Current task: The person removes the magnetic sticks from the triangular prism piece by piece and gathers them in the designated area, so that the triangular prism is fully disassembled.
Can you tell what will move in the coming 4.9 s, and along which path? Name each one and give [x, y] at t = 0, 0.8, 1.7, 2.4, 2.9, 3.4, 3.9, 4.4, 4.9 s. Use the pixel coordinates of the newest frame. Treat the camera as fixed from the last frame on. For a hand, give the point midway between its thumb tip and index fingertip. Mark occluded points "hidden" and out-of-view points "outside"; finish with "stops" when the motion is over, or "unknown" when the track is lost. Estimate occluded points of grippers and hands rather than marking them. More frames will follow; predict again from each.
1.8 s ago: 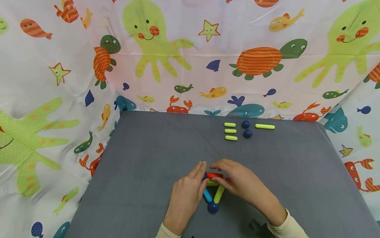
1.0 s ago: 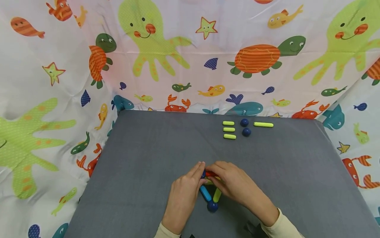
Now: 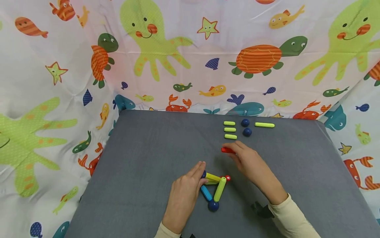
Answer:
right hand: [226, 152] [232, 145] [231, 145] [229, 151] [224, 181] [227, 181] [231, 180] [227, 180] [228, 180]

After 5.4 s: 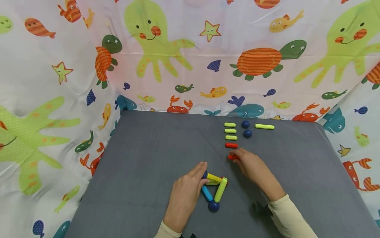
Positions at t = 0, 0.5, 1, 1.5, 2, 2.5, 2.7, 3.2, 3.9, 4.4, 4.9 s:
long lime-green magnetic stick: [221, 190] [221, 190] [221, 190] [221, 190] [222, 197] [230, 209] [230, 210] [223, 209] [225, 209] [248, 185] [266, 149]
right hand: [232, 159] [231, 153] [231, 153] [223, 170] [223, 195] [228, 211] [225, 213] [219, 211] [220, 211] [243, 186] [262, 150]

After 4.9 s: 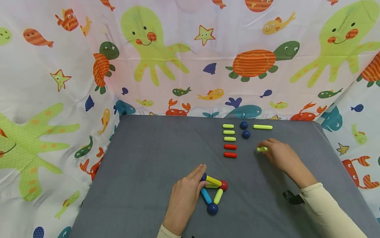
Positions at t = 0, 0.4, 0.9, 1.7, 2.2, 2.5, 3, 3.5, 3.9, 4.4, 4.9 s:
long lime-green magnetic stick: [263, 149] [261, 139] [260, 134] [260, 133] [265, 135] stops
dark blue magnetic ball: [204, 177] [204, 177] [204, 177] [204, 177] [204, 177] [204, 177] [200, 177] [200, 179] [200, 180] [202, 179] [210, 171]
left hand: [209, 174] [209, 174] [209, 174] [209, 174] [205, 172] [205, 181] [203, 184] [203, 186] [203, 186] [204, 183] [207, 182]
right hand: [260, 151] [258, 141] [258, 135] [260, 134] [250, 138] [222, 160] [199, 179] [198, 181] [199, 182] [200, 181] [207, 174]

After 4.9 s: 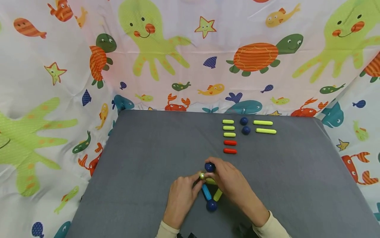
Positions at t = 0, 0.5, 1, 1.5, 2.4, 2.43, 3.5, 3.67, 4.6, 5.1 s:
dark blue magnetic ball: [210, 167] [207, 171] [211, 168] [237, 149] [250, 139] stops
right hand: [207, 170] [205, 173] [209, 169] [234, 149] [248, 140] [248, 141] [246, 141] [247, 140] [214, 176] [219, 183]

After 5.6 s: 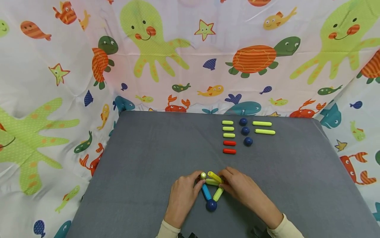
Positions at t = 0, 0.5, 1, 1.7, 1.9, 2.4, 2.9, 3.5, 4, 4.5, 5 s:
long yellow magnetic stick: [215, 177] [216, 176] [218, 175] [243, 157] [254, 151] [270, 143] [268, 141] stops
right hand: [220, 183] [221, 181] [222, 178] [245, 163] [257, 157] [274, 146] [273, 142] [273, 143] [255, 141] [215, 166] [201, 179]

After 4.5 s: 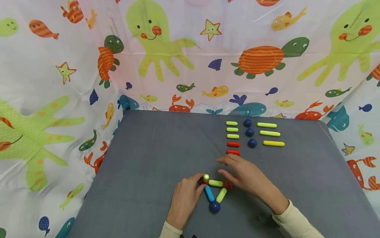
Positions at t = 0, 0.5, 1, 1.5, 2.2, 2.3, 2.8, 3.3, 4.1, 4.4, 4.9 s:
short lime-green magnetic stick: [206, 178] [205, 178] [208, 183] [218, 172] [234, 161] stops
right hand: [219, 167] [204, 180] [207, 184] [216, 173] [235, 163] [236, 163] [235, 163] [234, 163] [225, 187] stops

